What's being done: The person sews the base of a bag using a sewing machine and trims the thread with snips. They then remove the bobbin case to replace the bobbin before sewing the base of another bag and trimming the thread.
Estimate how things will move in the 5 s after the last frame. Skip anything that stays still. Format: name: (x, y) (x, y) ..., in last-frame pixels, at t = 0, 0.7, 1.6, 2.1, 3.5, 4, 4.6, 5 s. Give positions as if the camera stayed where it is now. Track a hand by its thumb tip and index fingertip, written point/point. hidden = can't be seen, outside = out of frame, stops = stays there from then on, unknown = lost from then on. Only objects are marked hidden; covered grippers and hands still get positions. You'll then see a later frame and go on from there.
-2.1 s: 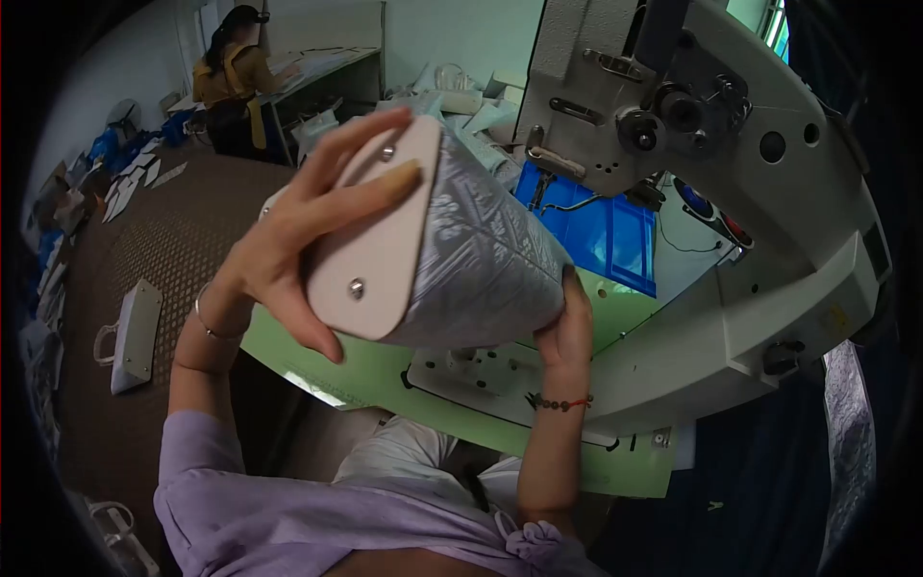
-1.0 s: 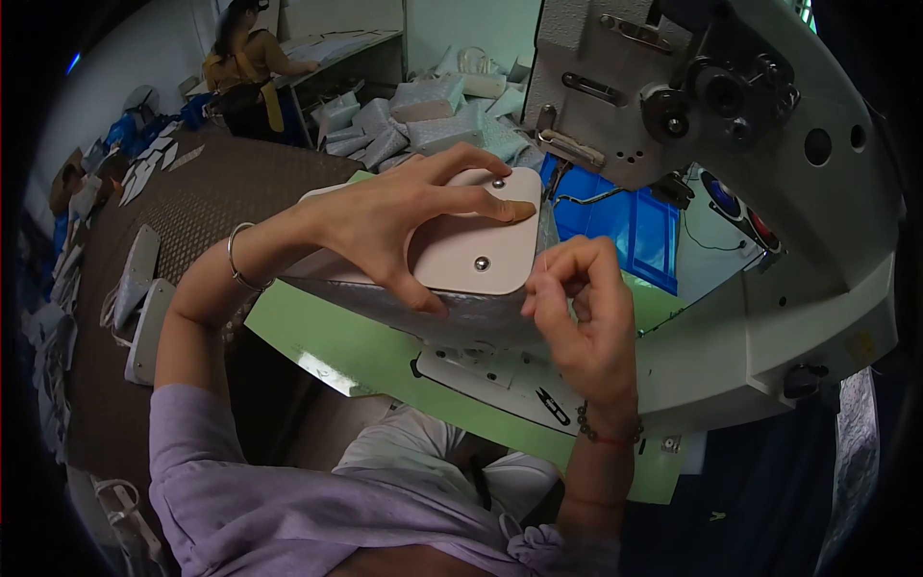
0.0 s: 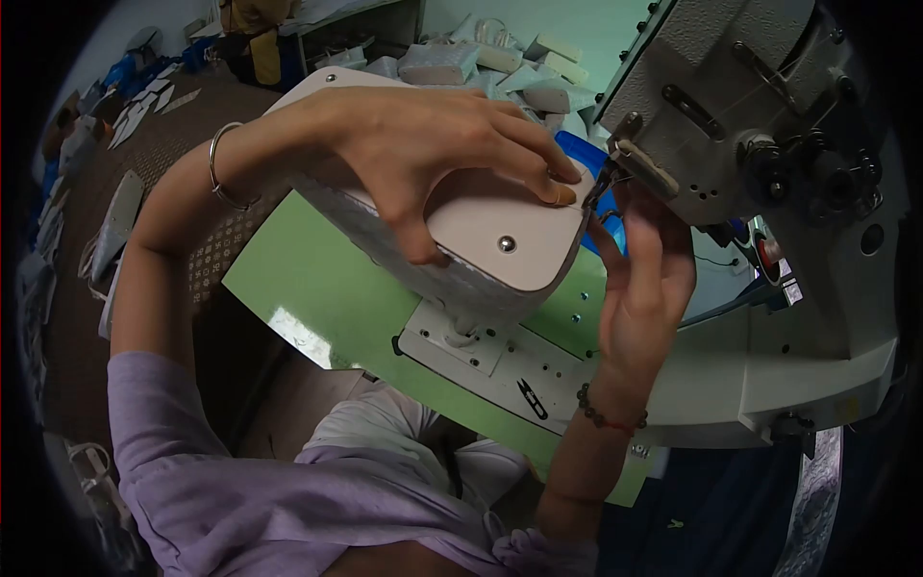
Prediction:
silver patterned handbag with cream studded base: (447, 216) (434, 202) (457, 193) (444, 204) (394, 310) (452, 353) (441, 340) (456, 323)
left hand: (419, 242)/(564, 198) (431, 245)/(565, 197) (449, 219)/(565, 180) (470, 206)/(562, 170) (516, 269)/(513, 161) (371, 423)/(393, 250) (361, 503)/(328, 416) (387, 496)/(345, 391)
right hand: (634, 216)/(639, 171) (534, 261)/(569, 212) (540, 238)/(566, 200) (521, 211)/(587, 181) (564, 229)/(558, 184) (582, 285)/(603, 227) (578, 292)/(597, 229) (599, 297)/(594, 231)

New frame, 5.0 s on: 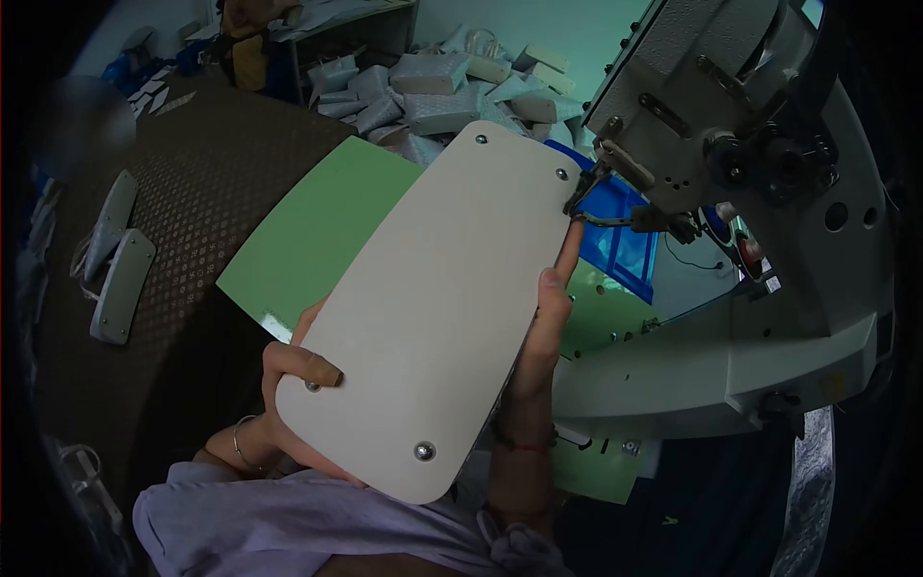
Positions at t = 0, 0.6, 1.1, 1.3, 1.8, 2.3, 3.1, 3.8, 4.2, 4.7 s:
silver patterned handbag with cream studded base: (433, 303) (454, 264) (469, 237) (473, 230) (487, 209) (502, 193) (491, 219) (477, 225) (452, 236) (452, 237)
left hand: (367, 483)/(326, 369) (391, 429)/(364, 307) (420, 377)/(396, 258) (431, 356)/(408, 238) (459, 309)/(443, 192) (487, 258)/(467, 163) (492, 210)/(556, 151) (497, 270)/(549, 173) (390, 269)/(521, 198) (394, 231)/(517, 200)
right hand: (569, 276)/(564, 221) (572, 274)/(568, 222) (585, 279)/(565, 222) (581, 283)/(562, 222) (518, 263)/(567, 214) (505, 208)/(559, 185) (510, 182)/(535, 166) (529, 213)/(523, 179) (541, 238)/(547, 192) (518, 272)/(565, 217)

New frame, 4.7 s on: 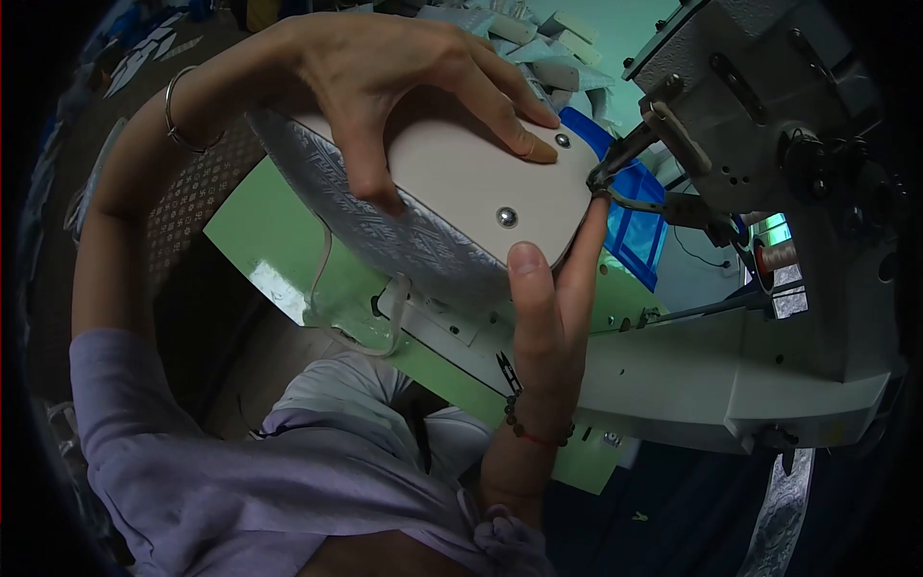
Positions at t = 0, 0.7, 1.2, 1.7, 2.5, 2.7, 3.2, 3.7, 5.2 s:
silver patterned handbag with cream studded base: (440, 195) (427, 173) (411, 182) (391, 254) (363, 321) (374, 316) (397, 278) (428, 236) (496, 141)
left hand: (370, 181)/(527, 158) (416, 156)/(546, 128) (438, 177)/(541, 115) (470, 265)/(534, 119) (270, 502)/(244, 332) (295, 488)/(251, 370) (310, 455)/(261, 330) (341, 404)/(317, 254) (466, 214)/(463, 93)
right hand: (516, 250)/(582, 187) (526, 178)/(589, 156) (529, 150)/(563, 131) (584, 194)/(583, 133) (543, 266)/(587, 193) (543, 269)/(584, 191) (544, 261)/(577, 195) (544, 278)/(576, 198) (507, 156)/(583, 139)

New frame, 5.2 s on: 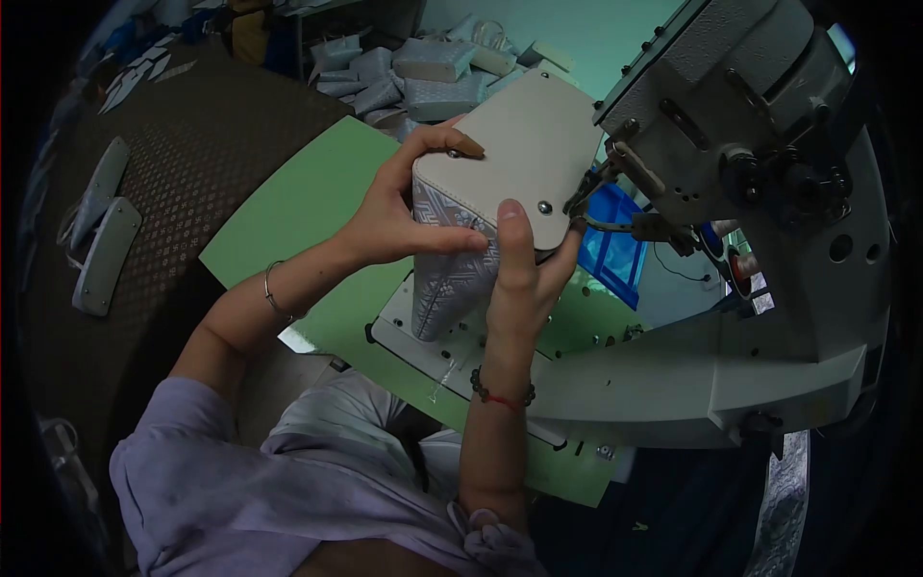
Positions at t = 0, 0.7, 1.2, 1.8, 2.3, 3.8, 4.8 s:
silver patterned handbag with cream studded base: (498, 188) (493, 200) (480, 221) (454, 235) (444, 222) (461, 210) (453, 211)
left hand: (474, 249)/(471, 146) (491, 201)/(580, 171) (507, 229)/(574, 175) (497, 281)/(549, 171) (426, 264)/(540, 226) (456, 265)/(540, 233) (447, 255)/(532, 233)
right hand: (510, 202)/(568, 181) (516, 176)/(575, 163) (530, 192)/(538, 168) (550, 217)/(525, 182) (533, 291)/(558, 258) (507, 293)/(522, 264) (623, 300)/(618, 279)

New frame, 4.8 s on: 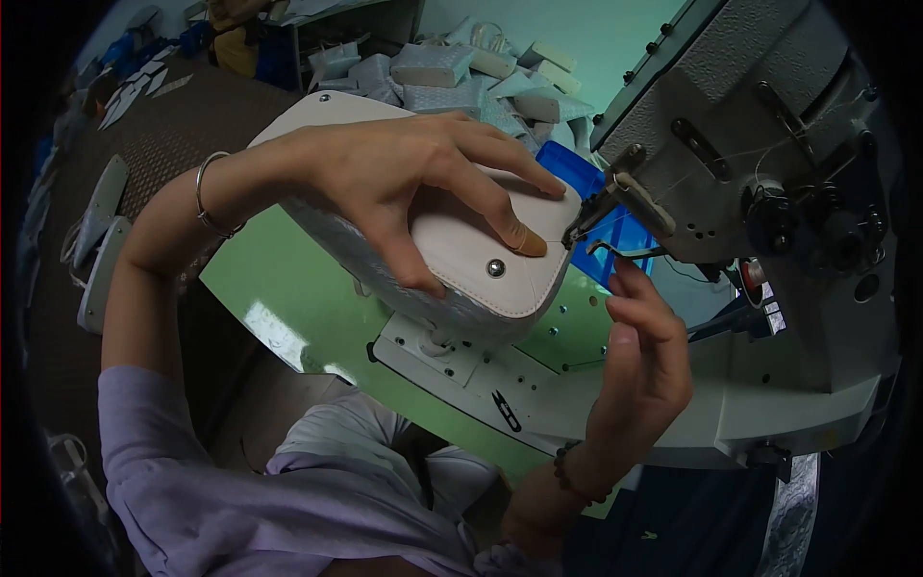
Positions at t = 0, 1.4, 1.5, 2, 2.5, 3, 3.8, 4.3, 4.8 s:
silver patterned handbag with cream studded base: (425, 231) (413, 233) (411, 232) (399, 268) (411, 289) (386, 321) (419, 315) (416, 269) (220, 379)
left hand: (422, 281)/(516, 252) (430, 278)/(518, 241) (428, 289)/(514, 249) (448, 354)/(516, 289) (332, 387)/(336, 245) (308, 403)/(221, 279) (323, 418)/(261, 288) (333, 341)/(359, 125) (240, 477)/(295, 451)
right hand: (622, 327)/(616, 304) (865, 449)/(865, 444) (851, 453)/(851, 446) (850, 448)/(848, 435) (816, 501)/(826, 482) (583, 316)/(595, 292) (615, 243)/(605, 233) (616, 292)/(624, 270) (501, 367)/(516, 354)

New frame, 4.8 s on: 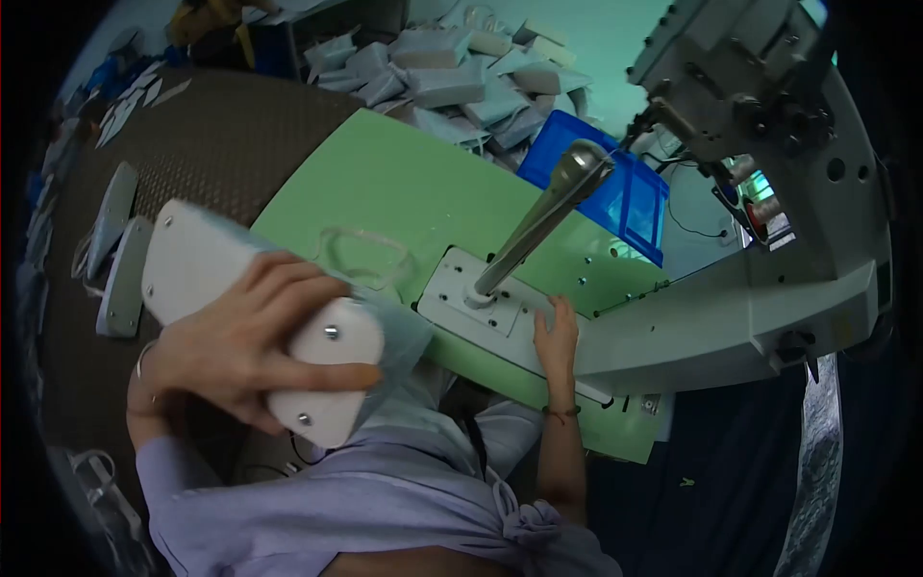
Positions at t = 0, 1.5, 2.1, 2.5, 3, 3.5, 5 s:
silver patterned handbag with cream studded base: (274, 317) (368, 351) (370, 314) (432, 344) (415, 381) (445, 357) (455, 365)
black thread snips: hidden (446, 349) (505, 369) (509, 350) (514, 330) (517, 312) (583, 341)
left hand: (293, 436)/(366, 384) (450, 427)/(471, 407) (384, 416)/(451, 417) (441, 487)/(477, 485) (397, 450)/(431, 319) (420, 326)/(426, 266) (449, 346)/(507, 319)
right hand: (541, 313)/(553, 300) (496, 378)/(490, 344) (540, 382)/(529, 355) (443, 298)/(449, 254) (450, 382)/(452, 341) (467, 314)/(477, 300) (541, 363)/(544, 357)

